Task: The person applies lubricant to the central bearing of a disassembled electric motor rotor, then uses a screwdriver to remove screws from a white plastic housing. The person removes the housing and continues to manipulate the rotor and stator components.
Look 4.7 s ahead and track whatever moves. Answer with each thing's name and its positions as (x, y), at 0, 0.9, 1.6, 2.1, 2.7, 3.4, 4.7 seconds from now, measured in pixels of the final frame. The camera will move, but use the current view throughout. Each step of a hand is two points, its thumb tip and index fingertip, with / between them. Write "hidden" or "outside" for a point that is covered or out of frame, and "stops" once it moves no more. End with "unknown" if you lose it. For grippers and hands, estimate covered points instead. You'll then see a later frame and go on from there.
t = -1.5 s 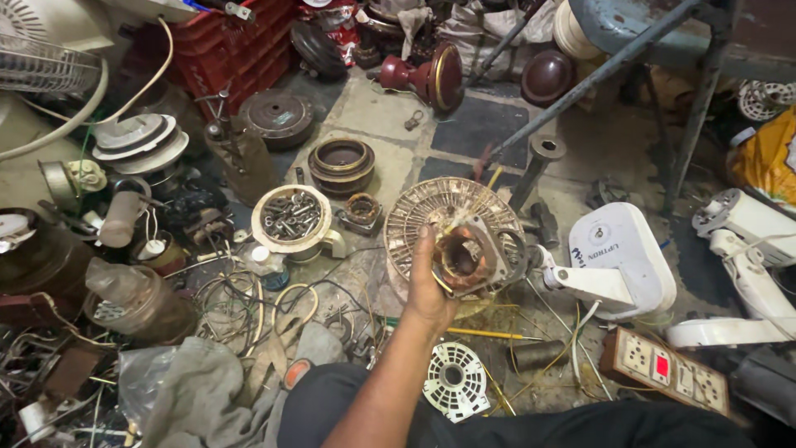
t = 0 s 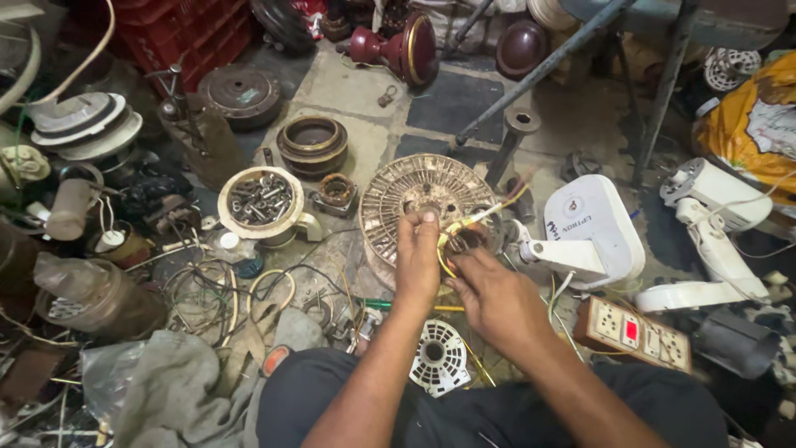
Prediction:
square stator with copper windings: (463, 243) (393, 218) stops
cylindrical metal rotor with shaft: hidden hidden outside (540, 363) (534, 385) (545, 368) (563, 367)
left hand: (428, 219)/(432, 217) (393, 218)/(369, 206) (395, 208)/(367, 190) (522, 340)/(520, 329) (510, 323)/(515, 321) (373, 337)/(385, 316) (362, 334)/(370, 300)
right hand: (452, 284)/(453, 264) (530, 384)/(526, 361) outside/(533, 435) (532, 380)/(539, 340) (557, 378)/(523, 378) (573, 370)/(534, 359) (588, 379)/(557, 344)

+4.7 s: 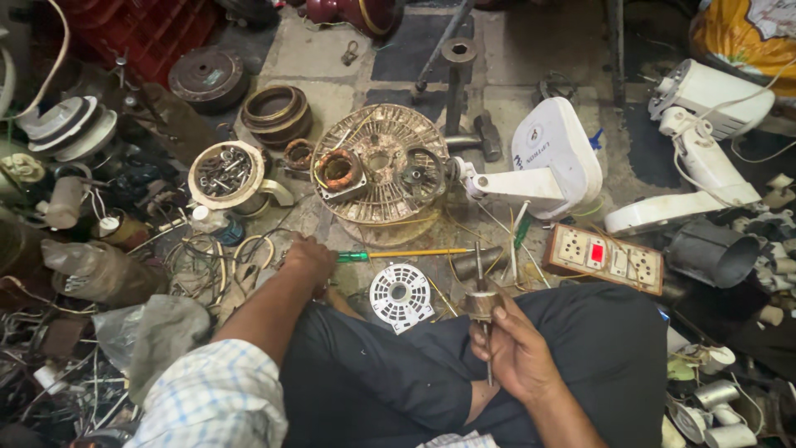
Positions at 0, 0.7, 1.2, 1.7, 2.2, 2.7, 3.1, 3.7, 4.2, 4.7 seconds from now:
cylindrical metal rotor with shaft: (483, 305) (456, 311) (356, 277) (305, 257) (326, 262) (338, 274) (346, 266) (343, 266) (337, 269) (301, 272)
metal motor end cover with white plastic gearbox: hidden (182, 223) (265, 228) (289, 236) (301, 239) (308, 244) (307, 241) (294, 239) (291, 241) (269, 242)
left hand: (318, 292)/(327, 261) (173, 227)/(166, 207) (238, 221)/(267, 209) (253, 227)/(281, 217) (277, 236)/(281, 214) (288, 245)/(282, 212) (281, 245)/(278, 212) (260, 237)/(270, 213) (250, 234)/(263, 215) (230, 231)/(244, 218)
right hand: (501, 313)/(482, 284) (468, 323)/(467, 292) (364, 304)/(369, 253) (306, 278)/(314, 232) (330, 267)/(339, 255) (345, 266)/(340, 267) (337, 283)/(348, 250) (347, 276)/(357, 250) (342, 288)/(352, 254) (308, 292)/(315, 254)

